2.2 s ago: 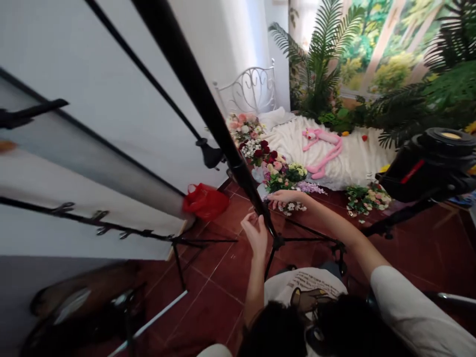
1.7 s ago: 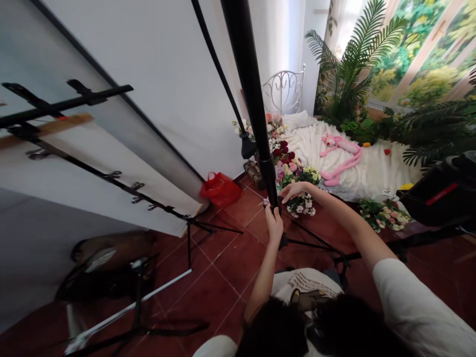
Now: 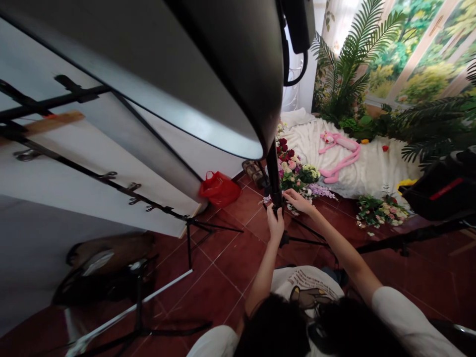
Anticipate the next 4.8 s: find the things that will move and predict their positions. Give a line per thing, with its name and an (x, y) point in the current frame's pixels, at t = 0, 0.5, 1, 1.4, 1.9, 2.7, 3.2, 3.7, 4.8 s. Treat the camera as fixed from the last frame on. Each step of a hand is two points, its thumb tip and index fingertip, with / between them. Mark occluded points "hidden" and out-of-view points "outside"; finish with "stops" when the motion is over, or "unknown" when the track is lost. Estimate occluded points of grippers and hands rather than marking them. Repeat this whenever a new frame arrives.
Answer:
light stand with large dish reflector lamp: (272, 164) (272, 165) (318, 200) stops
black LED studio light with red stripe on stand: (446, 191) (446, 191) (446, 191) (446, 191) (451, 191) (455, 192) outside outside (464, 143)
left hand: (278, 209)/(277, 204) (279, 210)/(277, 205) (331, 230)/(328, 236) (399, 239)/(400, 232) (406, 242)/(407, 237) (402, 241)/(405, 236) (404, 236)/(405, 234) (403, 237)/(402, 233) (378, 239)/(378, 240)
right hand: (283, 195)/(283, 196) (279, 196)/(281, 194) (338, 217)/(334, 219) (395, 251)/(391, 246) (404, 252)/(404, 250) (406, 236)/(411, 236) (445, 218)/(450, 216) (417, 254)/(415, 257) (385, 250)/(385, 244)

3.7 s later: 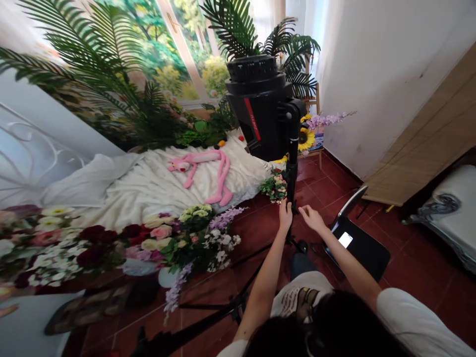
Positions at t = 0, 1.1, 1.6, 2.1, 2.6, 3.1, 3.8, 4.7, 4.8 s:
light stand with large dish reflector lamp: (160, 344) (160, 344) (160, 344) outside outside outside outside outside outside
black LED studio light with red stripe on stand: (266, 119) (237, 130) stops
left hand: (289, 202)/(288, 198) (279, 224)/(281, 221) (188, 334)/(203, 331) unknown
right hand: (299, 209)/(301, 210) (289, 223)/(286, 220) (192, 288)/(193, 294) (119, 352)/(138, 335) (150, 328)/(140, 335) outside outside (137, 330)/(143, 318) (169, 299)/(176, 292)

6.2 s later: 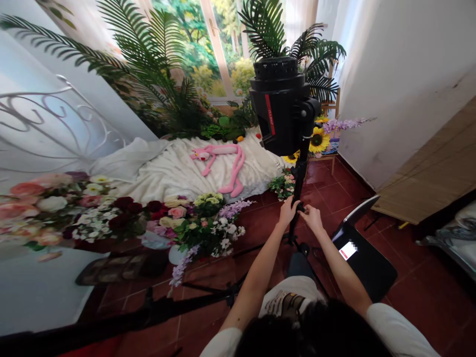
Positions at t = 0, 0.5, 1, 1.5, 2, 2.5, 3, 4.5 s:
light stand with large dish reflector lamp: (130, 319) (130, 319) (130, 319) (130, 319) (130, 319) (130, 319) (3, 307) outside
black LED studio light with red stripe on stand: (282, 115) (281, 117) (284, 153) (284, 156) stops
left hand: (298, 201)/(297, 197) (298, 201)/(297, 197) (297, 202)/(297, 198) (299, 202)/(298, 203) (299, 203)/(298, 202) (208, 269)/(215, 264) (145, 326)/(128, 323) (152, 314)/(131, 319)
right hand: (297, 213)/(303, 214) (296, 170)/(303, 154) (294, 195)/(299, 181) (302, 209)/(302, 216) (302, 210)/(304, 216) (239, 232)/(241, 241) (119, 301)/(138, 293) outside

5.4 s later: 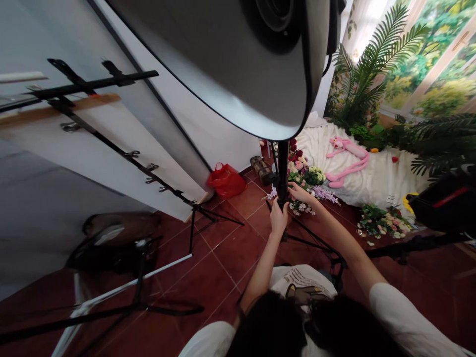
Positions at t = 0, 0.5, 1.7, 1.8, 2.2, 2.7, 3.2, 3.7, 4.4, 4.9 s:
light stand with large dish reflector lamp: (283, 157) (283, 155) (312, 192) stops
black LED studio light with red stripe on stand: (448, 205) (448, 205) (448, 205) (447, 201) (449, 202) (448, 202) outside outside outside outside
left hand: (286, 203)/(279, 196) (287, 203)/(280, 197) (406, 250)/(406, 247) (408, 251)/(405, 249) (407, 252)/(403, 249) (401, 250)/(402, 249) (406, 249)/(404, 243) (406, 251)/(404, 244) (408, 252)/(406, 247) (312, 215)/(312, 218)
right hand: (283, 187)/(284, 185) (278, 191)/(283, 192) (407, 263)/(394, 258) (406, 261)/(399, 259) (397, 259)/(401, 264) (407, 244)/(412, 243) (465, 229)/(467, 227) (409, 262)/(408, 265) (400, 261)/(406, 269) (338, 204)/(333, 208)

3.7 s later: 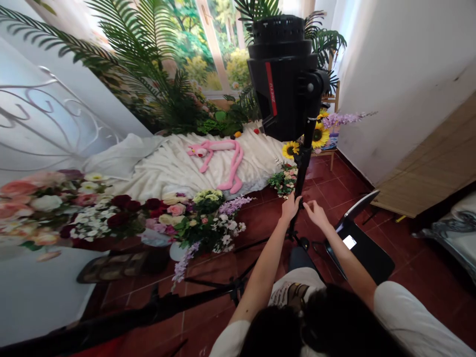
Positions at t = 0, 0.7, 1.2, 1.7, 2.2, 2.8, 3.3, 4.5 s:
light stand with large dish reflector lamp: (130, 318) (130, 318) (130, 318) outside outside outside outside outside
black LED studio light with red stripe on stand: (286, 91) (287, 90) (296, 91) hidden hidden hidden hidden hidden
left hand: (300, 197)/(297, 193) (301, 197)/(299, 193) (217, 264)/(222, 263) (150, 310)/(141, 310) (150, 305)/(140, 314) (153, 305)/(134, 314) (161, 305)/(139, 310) (158, 301)/(146, 307)
right hand: (305, 204)/(307, 205) (302, 208)/(308, 209) (230, 224)/(230, 232) (132, 305)/(153, 288) (158, 293)/(151, 292) outside/(69, 347) outside/(87, 317) outside

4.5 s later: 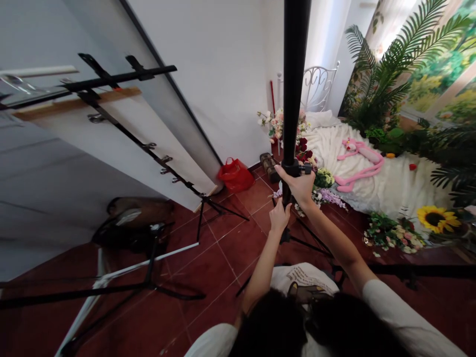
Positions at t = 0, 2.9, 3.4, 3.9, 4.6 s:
light stand with large dish reflector lamp: (290, 139) (290, 198) stops
left hand: (289, 204)/(282, 199) (436, 278)/(424, 274) unknown
right hand: (277, 170)/(280, 164) outside (447, 255)/(463, 257) (431, 274)/(449, 274) (413, 285)/(416, 299)

